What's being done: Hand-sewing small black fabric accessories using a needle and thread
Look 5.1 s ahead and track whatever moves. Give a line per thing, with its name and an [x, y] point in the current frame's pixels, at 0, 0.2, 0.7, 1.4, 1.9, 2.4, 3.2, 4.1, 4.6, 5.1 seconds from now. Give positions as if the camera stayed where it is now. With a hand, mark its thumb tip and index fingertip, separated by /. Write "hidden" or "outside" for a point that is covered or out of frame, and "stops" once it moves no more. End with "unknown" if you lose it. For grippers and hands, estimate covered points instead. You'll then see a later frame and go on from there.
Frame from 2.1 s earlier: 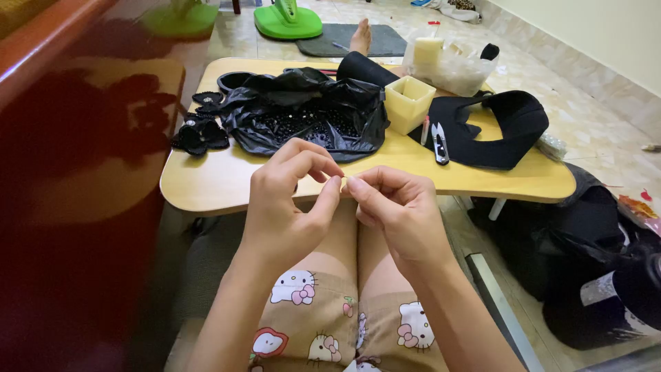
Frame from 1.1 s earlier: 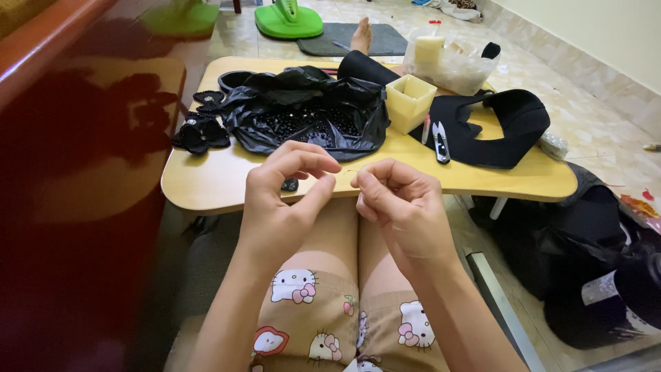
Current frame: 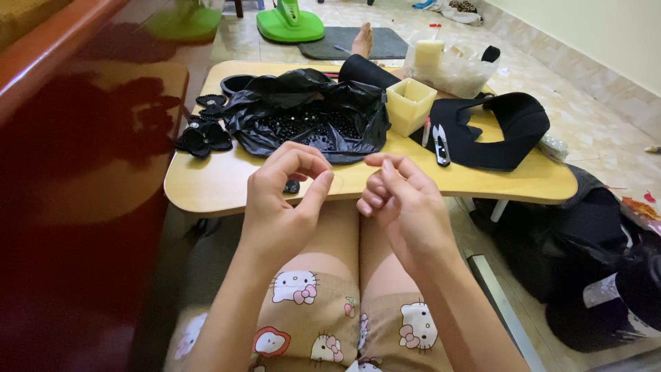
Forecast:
black fabric bow with beaded edge: [292, 185] [292, 185] [292, 185] [334, 192] [356, 191] [363, 183] [365, 168] [346, 186] stops
sewing needle with thread: [370, 161] hidden hidden hidden [381, 175] [406, 170] [408, 168] [387, 176] [392, 174] [396, 174]
left hand: [330, 175]/[331, 181] [317, 178]/[317, 185] [264, 188]/[257, 182] [323, 179]/[327, 176] [336, 162]/[340, 194] [329, 155]/[338, 180] [309, 148]/[338, 166] [333, 155]/[337, 184] [331, 156]/[336, 180] [326, 155]/[335, 183]
right hand: [386, 161]/[369, 159] [408, 158]/[399, 157] [435, 159]/[431, 156] [358, 180]/[360, 176] [364, 172]/[358, 193] [383, 162]/[390, 186] [386, 157]/[380, 180] [362, 172]/[355, 191] [366, 169]/[360, 182] [368, 170]/[365, 184]

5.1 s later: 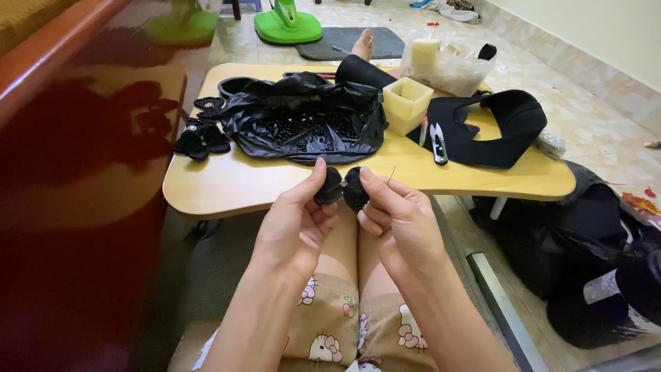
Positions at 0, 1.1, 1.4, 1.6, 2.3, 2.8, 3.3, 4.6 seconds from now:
black fabric bow with beaded edge: [343, 185] [357, 183] [355, 182] [353, 183] [220, 128] [213, 135] [205, 143] [205, 143]
plain black fabric bow with rhinestone: [462, 124] [462, 124] [462, 124] [462, 124] [462, 124] [462, 124] [462, 124] [470, 110]
left hand: [321, 155]/[331, 183] [328, 159]/[341, 179] [319, 156]/[339, 175] [315, 157]/[335, 175] [205, 131]/[212, 139] [216, 120]/[228, 126] [362, 189]/[355, 173] [359, 191]/[352, 173]
right hand: [363, 170]/[361, 183] [369, 171]/[365, 186] [368, 171]/[365, 185] [370, 172]/[365, 187] [368, 168]/[372, 164] [376, 167]/[381, 164] [376, 168]/[376, 168] [480, 118]/[482, 119]

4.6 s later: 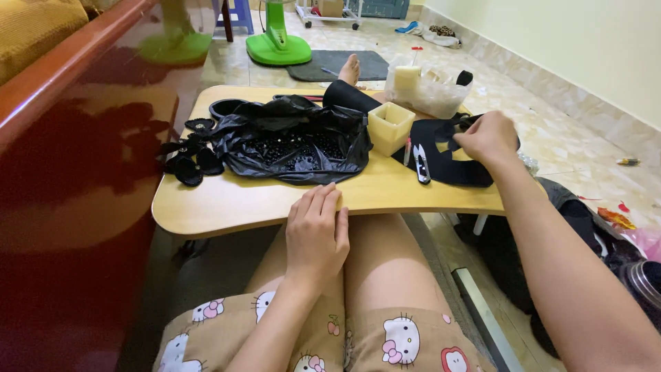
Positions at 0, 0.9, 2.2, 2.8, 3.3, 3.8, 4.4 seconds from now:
plain black fabric bow with rhinestone: [451, 132] [330, 209] [327, 202] [328, 209] [341, 206] [347, 199] [341, 203]
sewing needle with thread: hidden hidden [381, 184] [379, 185] [390, 183] [400, 182] [393, 184]
left hand: [346, 209]/[340, 192] [344, 194]/[343, 197] [338, 193]/[342, 198] [341, 198]/[343, 210] [332, 190]/[334, 194] [296, 175]/[302, 183] [267, 167]/[271, 175]
right hand: [462, 139]/[464, 140] [378, 173]/[355, 190] [354, 185]/[348, 196] [346, 184]/[342, 195] [357, 182]/[355, 194] [366, 179]/[365, 189] [358, 184]/[357, 193]

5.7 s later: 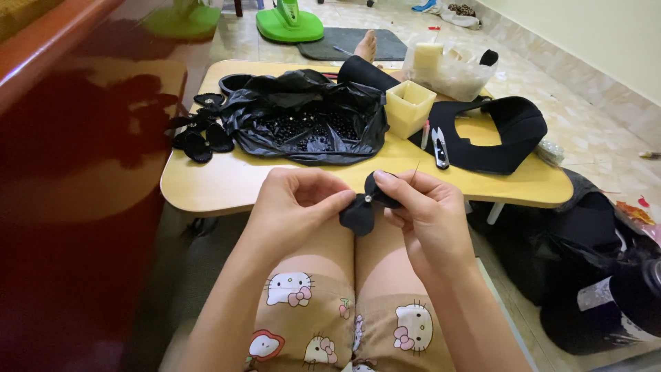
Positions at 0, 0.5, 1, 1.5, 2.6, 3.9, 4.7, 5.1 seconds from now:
plain black fabric bow with rhinestone: [368, 199] [364, 200] [357, 204] [360, 203] [344, 197] [360, 182] stops
sewing needle with thread: [416, 170] [413, 170] [405, 174] [408, 173] [399, 177] [418, 169] stops
left hand: [347, 199]/[348, 192] [307, 161]/[320, 180] [350, 189]/[349, 195] [297, 172]/[303, 184] [333, 176]/[329, 178] [309, 151]/[328, 172] [316, 164]/[320, 166] [324, 168]/[331, 178]
right hand: [375, 173]/[379, 184] [374, 178]/[378, 187] [368, 182]/[371, 192] [369, 180]/[372, 191] [363, 182]/[362, 193] [386, 166]/[375, 177] stops

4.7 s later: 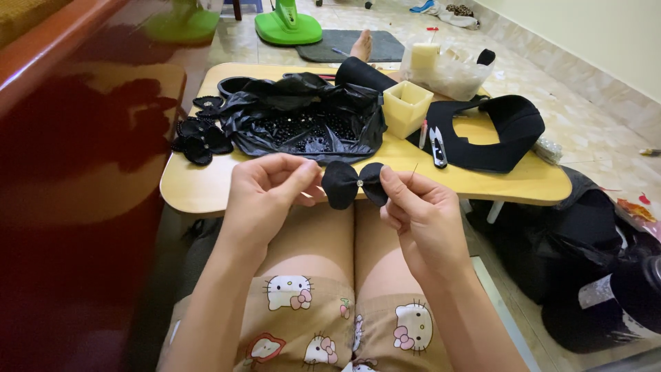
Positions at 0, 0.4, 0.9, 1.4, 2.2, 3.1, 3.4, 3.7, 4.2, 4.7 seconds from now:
plain black fabric bow with rhinestone: [357, 184] [357, 183] [363, 180] [366, 178] [360, 166] [347, 181] [344, 186] [341, 166] [334, 164] [343, 174]
sewing needle with thread: [414, 170] [414, 170] [417, 169] [420, 170] [409, 176] [405, 178] [404, 178] [407, 176] [398, 181] [385, 182]
left hand: [312, 166]/[317, 169] [320, 170]/[327, 180] [329, 186]/[332, 183] [302, 167]/[308, 168] [264, 192]/[273, 177] [327, 172]/[333, 180] [324, 173]/[330, 177] [325, 160]/[336, 158] [349, 165]/[350, 168] [356, 182]/[356, 189]
right hand: [382, 168]/[373, 178] [383, 167]/[374, 178] [389, 166]/[382, 178] [392, 164]/[384, 178] [391, 164]/[390, 184] [415, 153]/[383, 166] [377, 179]/[366, 179] [373, 174]/[366, 167] [363, 177]/[356, 170] [382, 171]/[376, 170]

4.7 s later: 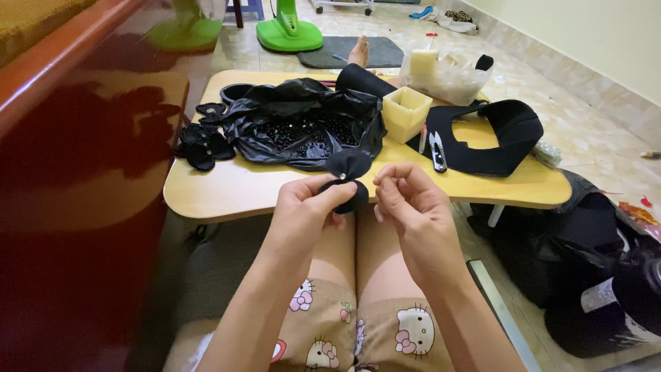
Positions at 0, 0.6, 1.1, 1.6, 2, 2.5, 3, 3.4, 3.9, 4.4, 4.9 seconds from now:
plain black fabric bow with rhinestone: [344, 178] [352, 182] [353, 182] [351, 183] [343, 180] [337, 180] [266, 175] [243, 175] [248, 175] [219, 213] [219, 213]
sewing needle with thread: [385, 186] [371, 188] [369, 188] [368, 188] hidden hidden hidden hidden [348, 140] [321, 181] [325, 190]
left hand: [357, 186]/[356, 193] [365, 194]/[359, 206] [367, 194]/[358, 205] [371, 200]/[360, 210] [362, 195]/[353, 203] [356, 193]/[349, 199] [275, 188]/[275, 190] [246, 185]/[242, 184] [259, 187]/[212, 166] [282, 193]/[275, 184] [291, 192]/[290, 186]
right hand: [382, 175]/[376, 174] [372, 186]/[370, 188] [369, 185]/[367, 183] [369, 184]/[365, 178] [366, 184]/[361, 172] [346, 200]/[353, 181] [405, 169]/[398, 171] [381, 160]/[373, 157] [351, 152]/[346, 151] [327, 199]/[322, 192] [337, 200]/[333, 192]

